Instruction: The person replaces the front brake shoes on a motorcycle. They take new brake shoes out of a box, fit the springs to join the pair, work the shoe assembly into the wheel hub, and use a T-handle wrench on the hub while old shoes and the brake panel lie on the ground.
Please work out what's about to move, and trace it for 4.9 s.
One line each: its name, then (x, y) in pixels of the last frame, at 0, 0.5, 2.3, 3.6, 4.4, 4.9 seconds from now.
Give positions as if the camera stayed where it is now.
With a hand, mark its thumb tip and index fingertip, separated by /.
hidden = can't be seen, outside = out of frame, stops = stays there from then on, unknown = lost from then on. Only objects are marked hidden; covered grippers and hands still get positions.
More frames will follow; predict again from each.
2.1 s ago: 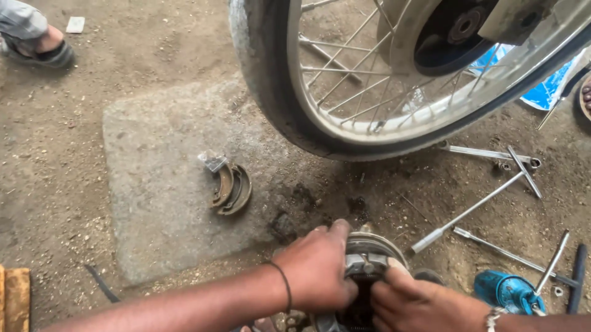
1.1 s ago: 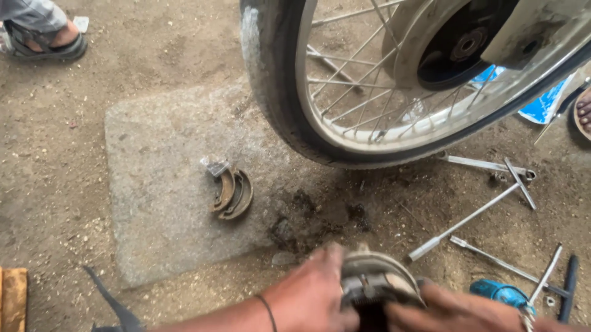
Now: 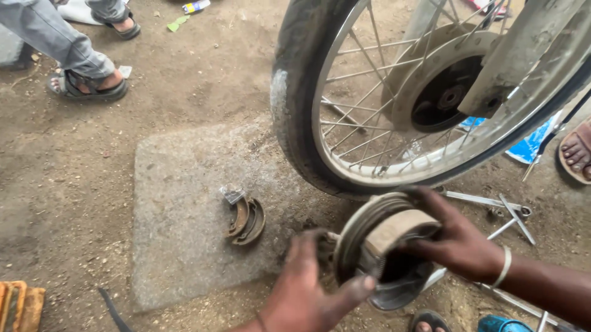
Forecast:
round metal brake panel with brake shoes: (388, 251) (411, 312) (374, 325) (332, 232) (341, 227) (363, 262)
left hand: (366, 284)/(321, 235) outside/(430, 316) outside (366, 284)/(300, 206) (372, 283)/(301, 190) (378, 320)/(328, 211)
right hand: (402, 244)/(401, 190) (409, 313)/(372, 264) (395, 221)/(375, 206) (374, 261)/(368, 235) (437, 262)/(365, 220) (383, 328)/(379, 224)

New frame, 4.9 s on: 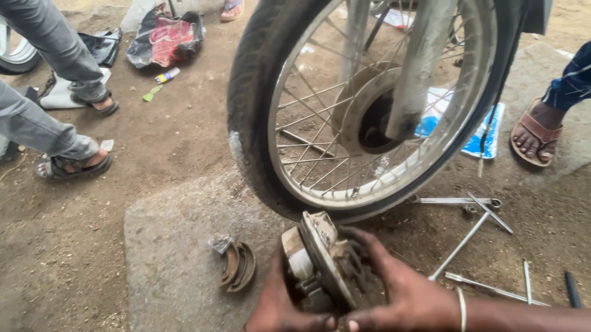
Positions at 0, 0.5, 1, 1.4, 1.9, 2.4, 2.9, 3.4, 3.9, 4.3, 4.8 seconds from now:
round metal brake panel with brake shoes: (331, 267) (360, 277) (377, 220) (401, 137) (399, 119) (397, 119) (402, 115) (396, 113) (397, 115) (390, 122) (387, 118)
left hand: (338, 318)/(297, 226) (330, 310)/(328, 250) (370, 224)/(353, 192) (393, 160)/(368, 132) (393, 144)/(368, 112) (385, 144)/(364, 113) (391, 141)/(385, 111) (396, 142)/(377, 106) (377, 164)/(370, 122) (357, 174)/(364, 140) (356, 164)/(360, 143)
right hand: (351, 325)/(347, 229) (434, 287)/(371, 249) (399, 211)/(395, 208) (427, 127)/(417, 135) (432, 105)/(422, 111) (434, 101)/(424, 108) (429, 105)/(426, 85) (420, 98)/(423, 73) (414, 141)/(431, 85) (413, 141)/(421, 104) (420, 136)/(428, 118)

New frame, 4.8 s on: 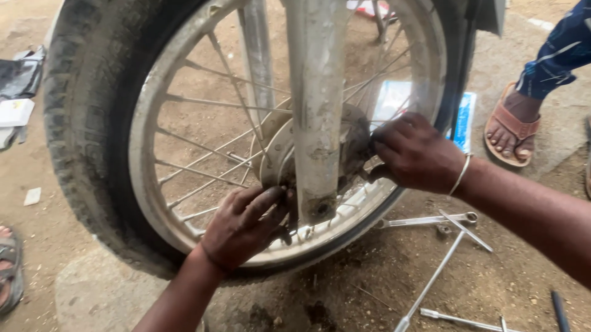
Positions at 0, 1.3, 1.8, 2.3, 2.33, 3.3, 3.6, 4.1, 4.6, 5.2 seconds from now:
round metal brake panel with brake shoes: (325, 159) (322, 163) (320, 158) (319, 159) (320, 159) (326, 161) (329, 161) (326, 170) (354, 195) outside
left hand: (291, 222)/(291, 200) (286, 217)/(293, 195) (293, 209)/(283, 208) (294, 212)/(285, 206) (295, 212)/(285, 206) (323, 200)/(282, 173) (320, 202)/(283, 178) (317, 206)/(285, 184) (334, 230)/(304, 202) outside/(256, 329)
right hand: (370, 176)/(378, 152) (372, 176)/(373, 150) (359, 178)/(368, 157) (365, 178)/(372, 157) (364, 178)/(371, 157) (365, 174)/(372, 138) (364, 178)/(377, 139) (372, 178)/(377, 155) (391, 204)/(403, 159) outside/(340, 321)

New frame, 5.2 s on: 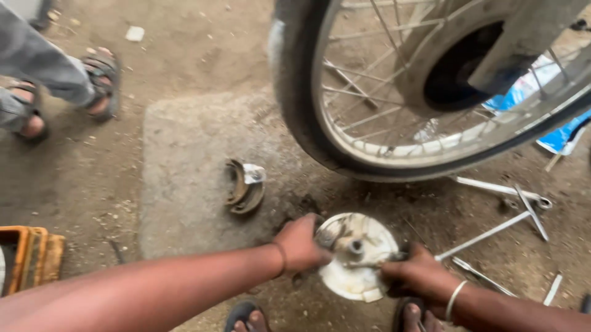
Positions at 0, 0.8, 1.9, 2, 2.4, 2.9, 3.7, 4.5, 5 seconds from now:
round metal brake panel with brake shoes: (356, 256) (306, 229) (312, 217) (312, 214) (312, 215) (312, 213) (311, 215) (313, 208) (316, 210)
silver T-handle socket wrench: (514, 242) (514, 242) (356, 236) (373, 234) (388, 223) (350, 231) (347, 231) (353, 221) (294, 180)
left hand: (330, 258)/(314, 231) (276, 216)/(268, 218) (295, 213)/(284, 222) (293, 211)/(283, 222) (294, 212)/(284, 223) (294, 209)/(285, 223) (295, 211)/(288, 221) (295, 209)/(290, 221) (295, 213)/(290, 191)
right hand: (379, 265)/(392, 253) (448, 245)/(476, 244) (394, 267)/(392, 256) (396, 262)/(396, 253) (405, 252)/(402, 244) (384, 254)/(385, 246) (378, 254)/(378, 248) (371, 239)/(372, 242) (317, 222)/(329, 195)

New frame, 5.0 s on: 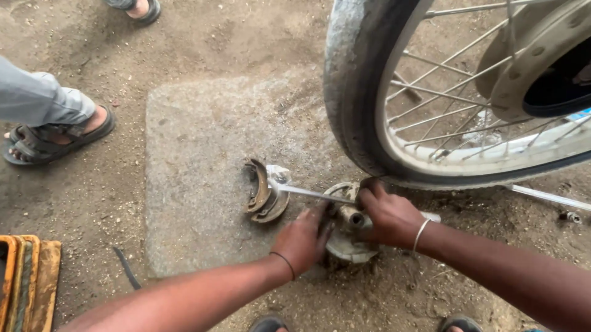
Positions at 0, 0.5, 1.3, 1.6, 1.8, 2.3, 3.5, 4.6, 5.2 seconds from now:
silver T-handle socket wrench: (349, 202) (343, 211) (347, 210) (346, 202) (343, 202) (347, 199) (347, 196) (416, 264) (405, 266)
left hand: (328, 227)/(321, 201) (332, 224)/(315, 199) (329, 225)/(325, 208) (331, 217)/(321, 196) (321, 221)/(316, 204) (331, 220)/(325, 192) (332, 219)/(326, 196) (323, 218)/(321, 196) (318, 210)/(314, 198)
right hand: (353, 239)/(365, 207) (343, 239)/(362, 207) (339, 242)/(356, 202) (340, 239)/(350, 198) (337, 240)/(348, 196) (340, 236)/(351, 191) (343, 233)/(351, 191) (426, 278)/(422, 266) (416, 279)/(416, 266)

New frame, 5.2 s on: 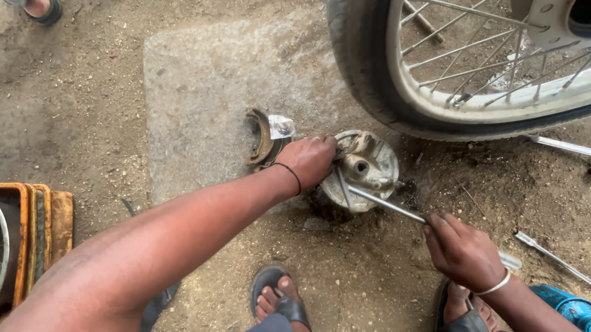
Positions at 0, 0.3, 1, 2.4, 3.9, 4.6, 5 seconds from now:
silver T-handle socket wrench: (417, 219) (419, 216) (419, 225) (431, 216) (419, 213) (404, 190) (354, 160)
left hand: (327, 162)/(323, 151) (330, 162)/(323, 154) (325, 155)/(326, 151) (315, 185)/(319, 148) (333, 162)/(334, 149) stops
right hand: (428, 232)/(429, 219) (424, 227)/(427, 218) (423, 234)/(425, 223) (437, 227)/(432, 223) (422, 219)/(418, 217) (395, 199)/(394, 200) (358, 167)/(342, 147)

